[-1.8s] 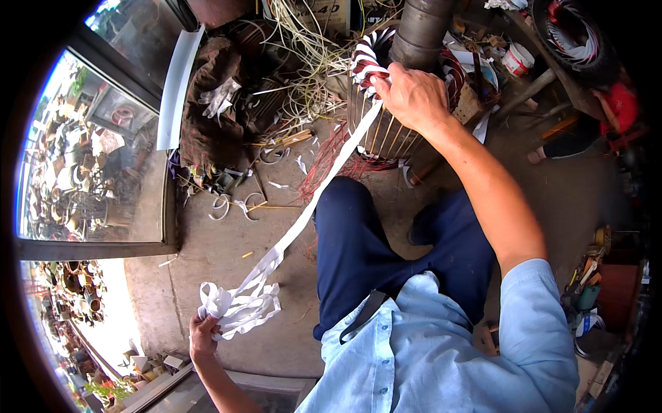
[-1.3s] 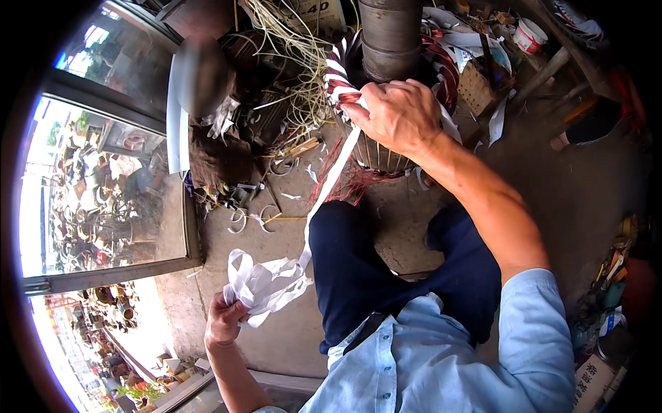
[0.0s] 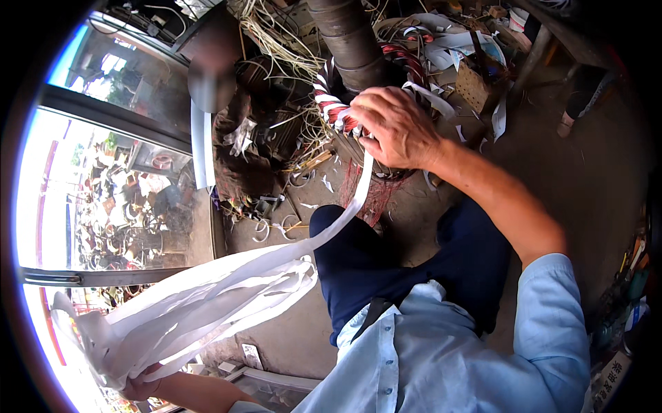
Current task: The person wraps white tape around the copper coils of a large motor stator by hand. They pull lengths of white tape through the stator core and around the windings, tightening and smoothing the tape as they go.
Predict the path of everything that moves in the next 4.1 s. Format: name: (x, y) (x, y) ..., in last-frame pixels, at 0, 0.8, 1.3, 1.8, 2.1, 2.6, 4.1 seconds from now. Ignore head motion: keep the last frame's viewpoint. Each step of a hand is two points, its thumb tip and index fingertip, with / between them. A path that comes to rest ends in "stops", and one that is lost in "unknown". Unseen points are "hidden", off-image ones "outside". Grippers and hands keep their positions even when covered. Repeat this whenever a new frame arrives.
long white cloth tape: (207, 299) (396, 186) (405, 250) (442, 209) (428, 242) (385, 241) (394, 225)
thin red copper wire needle: hidden (417, 254) (427, 236) (430, 230) (487, 191) (430, 205) (381, 87)
left hand: (124, 358)/(102, 349) (344, 52)/(428, 81) (472, 171)/(458, 175) (425, 146)/(440, 151) (417, 214)/(413, 202) (391, 213)/(396, 200) (397, 163)/(398, 164)
right hand: (361, 141)/(356, 119) (533, 183)/(527, 176) (515, 229)/(530, 206) (429, 250)/(430, 242) (500, 236)/(492, 231) (470, 226)/(469, 222) (389, 76)/(402, 74)

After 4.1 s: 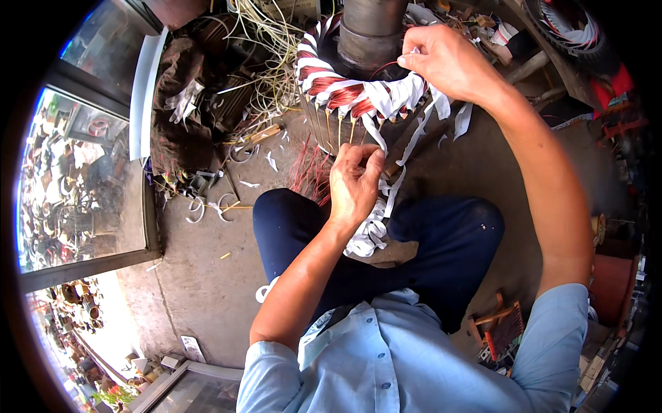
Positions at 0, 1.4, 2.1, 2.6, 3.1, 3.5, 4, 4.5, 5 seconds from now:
long white cloth tape: (372, 225) (357, 233) (313, 236) (272, 214) (276, 198) (321, 218) (251, 206) (293, 258) (319, 214)
left hand: (378, 153)/(376, 154) (176, 369)/(183, 366) (338, 164)/(345, 176) (218, 333)/(224, 338) (208, 322)/(211, 329) (337, 162)/(345, 173) (200, 329)/(201, 329) (199, 333)/(200, 336) (340, 158)/(348, 168)
right hand: (400, 57)/(414, 58) (333, 165)/(334, 153) (290, 375)/(285, 366) (285, 205)/(289, 194) (287, 229)/(280, 226) (289, 355)/(287, 350) (295, 204)/(293, 192) (294, 204)/(285, 204) (288, 338)/(287, 333)

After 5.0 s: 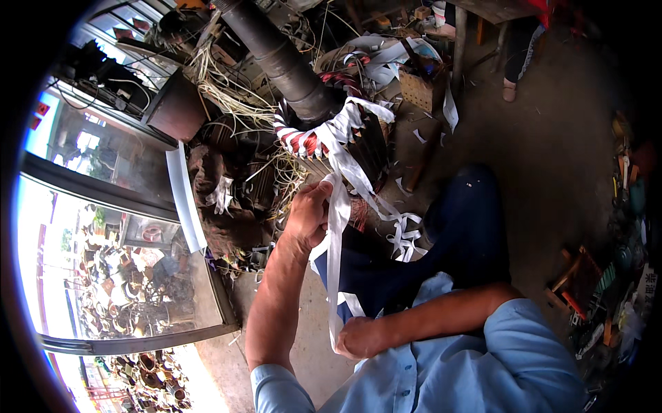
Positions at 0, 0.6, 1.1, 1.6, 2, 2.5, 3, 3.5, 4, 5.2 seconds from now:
long white cloth tape: (336, 232) (314, 282) (314, 271) (333, 252) (313, 287) (321, 255) (333, 245) (316, 272) (321, 280) (323, 300)
left hand: (329, 185)/(339, 189) (288, 392)/(287, 392) (283, 320)/(287, 324) (333, 220)/(338, 220) (304, 383)/(308, 385) (292, 325)/(295, 327) (331, 212)/(338, 212) (318, 299)/(321, 294) (325, 302)/(327, 295) (333, 357)/(336, 355)
right hand: (350, 351)/(350, 348) (320, 237)/(323, 232) (322, 285)/(322, 281) (342, 341)/(344, 335) (322, 224)/(323, 215) (325, 265)/(323, 261) (353, 332)/(354, 327) (366, 200)/(373, 197) (376, 164)/(375, 163) (318, 115)/(319, 116)

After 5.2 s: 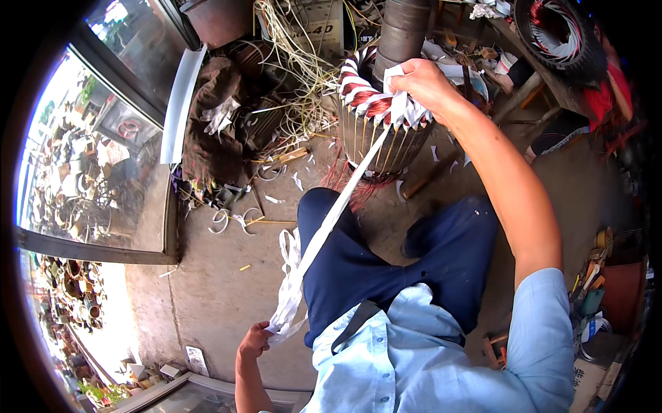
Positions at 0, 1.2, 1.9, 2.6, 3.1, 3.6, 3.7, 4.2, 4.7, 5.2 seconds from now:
long white cloth tape: (300, 271) (337, 267) (366, 261) (407, 237) (382, 198) (368, 204) (370, 206) (366, 208) (369, 197) (366, 202)
thin red copper wire needle: hidden hidden (379, 216) (427, 71) (418, 79) (421, 77) stops
left hand: (274, 331)/(278, 329) (255, 270)/(241, 250) (331, 214)/(342, 219) (411, 271)/(400, 246) (379, 228)/(362, 200) (350, 199)/(342, 183) (352, 202)/(345, 186) (345, 202)/(343, 196) stops
right hand: (393, 85)/(392, 86) (417, 254)/(417, 231) (418, 233)/(412, 231) (464, 101)/(468, 98) (444, 79)/(448, 82) (441, 84)/(442, 80) (444, 81)/(445, 78) (442, 77)/(446, 78) (440, 91)/(441, 86) (441, 79)/(443, 77)

